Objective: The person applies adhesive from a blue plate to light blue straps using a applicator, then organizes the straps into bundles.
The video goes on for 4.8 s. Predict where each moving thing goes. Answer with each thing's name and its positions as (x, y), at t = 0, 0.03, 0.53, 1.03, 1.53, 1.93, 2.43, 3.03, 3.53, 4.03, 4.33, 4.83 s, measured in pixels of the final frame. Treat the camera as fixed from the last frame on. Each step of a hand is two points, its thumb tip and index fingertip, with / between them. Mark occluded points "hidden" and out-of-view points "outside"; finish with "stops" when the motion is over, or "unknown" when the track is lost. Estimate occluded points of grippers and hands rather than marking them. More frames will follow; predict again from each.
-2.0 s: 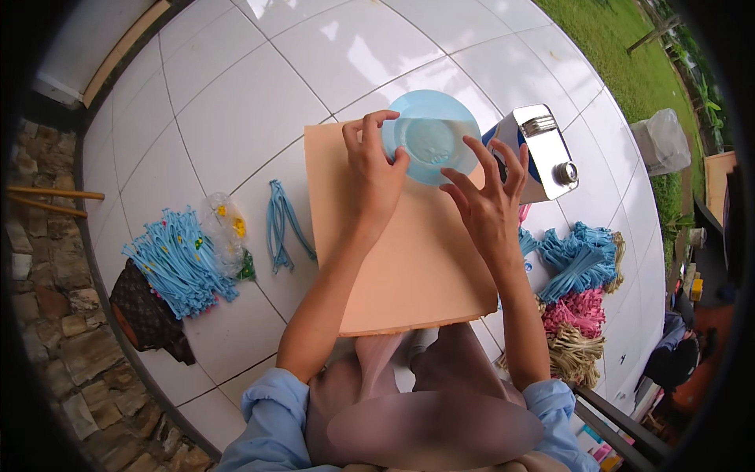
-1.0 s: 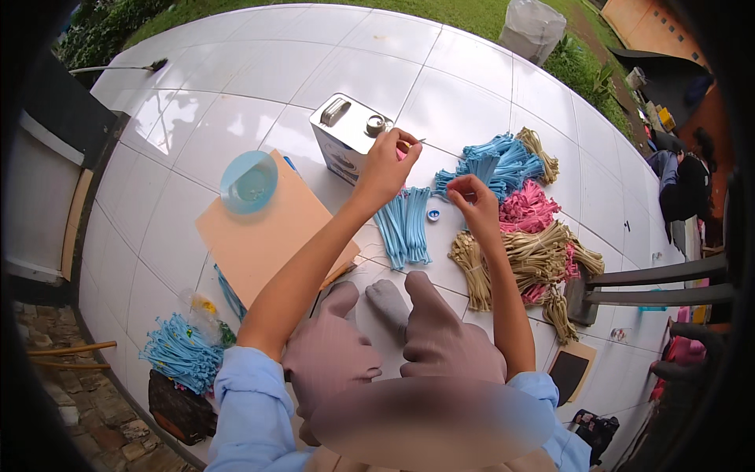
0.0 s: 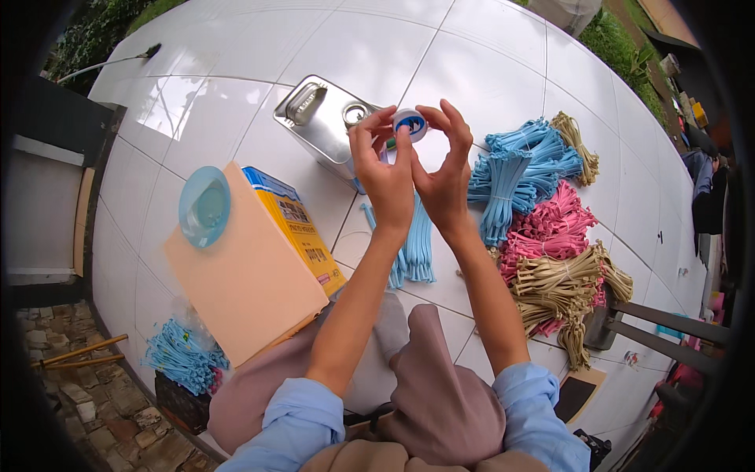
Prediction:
small blue and white can cap: (409, 124) (403, 108) (363, 114) stops
pair of light blue straps: hidden hidden hidden hidden hidden hidden hidden (394, 233) (386, 188) (348, 178) (349, 194) (345, 191)
left hand: (413, 132)/(399, 114) (401, 115)/(386, 95) (366, 115)/(356, 103) (365, 111)/(354, 97) (406, 232)/(397, 225) (408, 243)/(395, 223) (411, 242)/(399, 235) (431, 177)/(409, 184) (398, 158)/(386, 149) (319, 171)/(342, 201) (324, 200)/(348, 223) (312, 205)/(342, 229)
right hand: (412, 149)/(451, 105) (402, 132)/(442, 84) (366, 127)/(393, 76) (371, 122)/(375, 77) (433, 226)/(449, 206) (412, 244)/(427, 219) (425, 227)/(441, 207) (438, 201)/(451, 172) (372, 218)/(408, 155) (357, 190)/(385, 153) (364, 181)/(373, 154) (370, 164)/(368, 144)

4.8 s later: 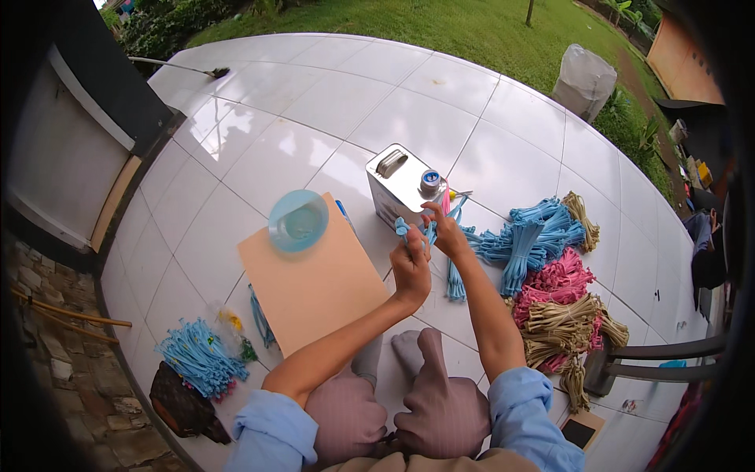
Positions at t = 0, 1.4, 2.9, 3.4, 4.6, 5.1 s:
yellow box with peach board top: (313, 275) (313, 275) (313, 275) (313, 275) (331, 275) (321, 288)
pair of light blue straps: (414, 231) (283, 227) (336, 290) (347, 266) (404, 259) (399, 290)
left hand: (409, 229)/(419, 252) (286, 266)/(295, 244) (334, 292)/(369, 304) (342, 290)/(353, 283) (299, 288)/(264, 272) (282, 297)/(248, 276)
right hand: (426, 218)/(428, 203) (306, 286)/(339, 207) (472, 237)/(463, 226) (439, 267)/(443, 256) (400, 257)/(387, 249) (403, 285)/(394, 270)

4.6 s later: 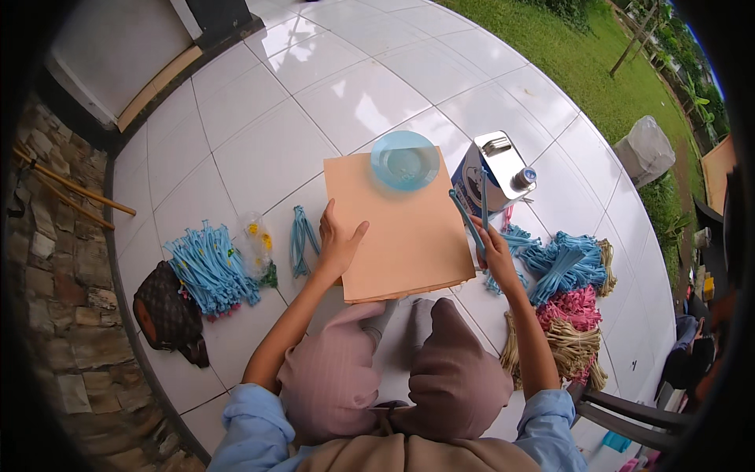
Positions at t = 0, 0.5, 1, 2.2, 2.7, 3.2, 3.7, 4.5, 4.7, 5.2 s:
pair of light blue straps: (481, 234) (473, 260) (462, 228) (433, 215) stops
left hand: (365, 226)/(330, 198) (352, 229)/(325, 194) (423, 219)/(430, 196) (375, 229)/(395, 217) (416, 245)/(432, 218) (417, 245)/(431, 217) (419, 245)/(429, 218) (419, 245)/(428, 217) (418, 243)/(428, 217) (414, 238)/(425, 214)
right hand: (480, 230)/(468, 218) (480, 256)/(473, 240) (473, 235)/(462, 220) (458, 231)/(464, 198) (454, 236)/(467, 206) (461, 227)/(464, 209) (448, 195)/(433, 187) (469, 215)/(450, 205) (466, 225)/(448, 215) (479, 220)/(471, 200)

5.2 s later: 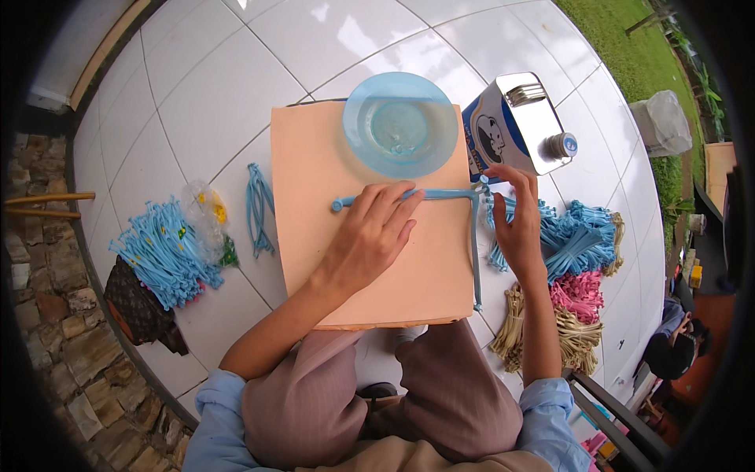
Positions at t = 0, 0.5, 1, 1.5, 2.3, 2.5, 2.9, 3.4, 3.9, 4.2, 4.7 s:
pair of light blue straps: (436, 194) (467, 250) (549, 381) hidden (610, 452) (590, 438) (617, 431) (509, 243) (457, 211) stops
left hand: (404, 224)/(421, 193) (416, 248)/(434, 236) (539, 351)/(583, 399) (636, 417)/(672, 398) (590, 438)/(549, 413) (598, 459)/(581, 410) unknown
right hand: (497, 200)/(490, 173) (517, 242)/(541, 218) (664, 330)/(714, 166) unknown

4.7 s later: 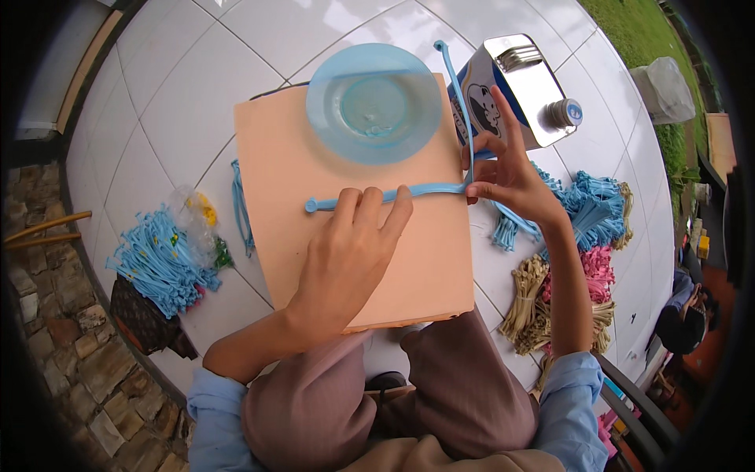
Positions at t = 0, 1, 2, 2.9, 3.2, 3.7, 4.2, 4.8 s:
pair of light blue straps: (448, 189) (441, 190) (442, 180) (469, 271) hidden (71, 244) (262, 205) (246, 216)
left hand: (374, 234)/(398, 196) (376, 235)/(416, 195) (378, 233)/(414, 194) (361, 309)/(322, 304) outside/(282, 426) (74, 272)/(97, 264) (249, 216)/(251, 205) (149, 244)/(152, 221)
right hand: (464, 191)/(490, 94) (468, 189)/(448, 175) (471, 190)/(457, 171) (528, 277)/(572, 228) unknown

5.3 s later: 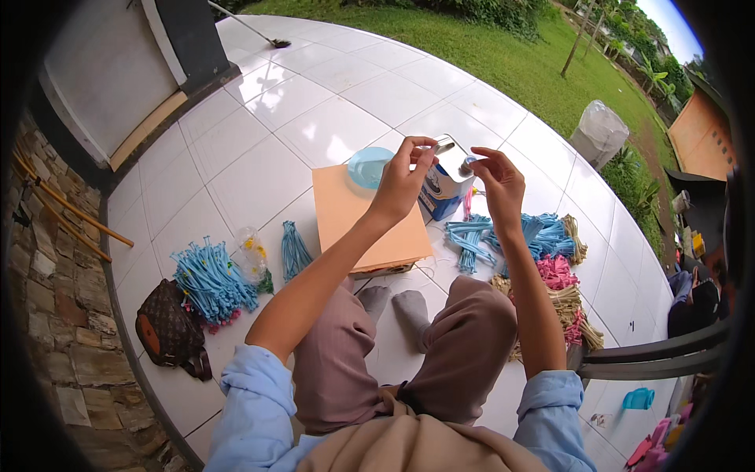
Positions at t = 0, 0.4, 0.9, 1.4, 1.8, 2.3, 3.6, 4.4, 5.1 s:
pair of light blue straps: (468, 237) (468, 237) (466, 238) (454, 234) (458, 244) (475, 237) (526, 179) (442, 232) (474, 224)
left hand: (430, 151)/(433, 147) (471, 252)/(470, 251) (454, 251)/(447, 249) (452, 245)/(446, 239) (454, 251)/(455, 259) (465, 245)/(462, 256) (499, 190)/(498, 183) (459, 206)/(448, 189) (472, 185)/(476, 196)
right hand: (474, 166)/(472, 154) (485, 258)/(490, 260) (479, 266)/(486, 247) (481, 250)/(483, 250) (474, 227)/(462, 231) (497, 215)/(491, 224) (525, 188)/(564, 172) (465, 178)/(486, 159) (501, 210)/(521, 191)

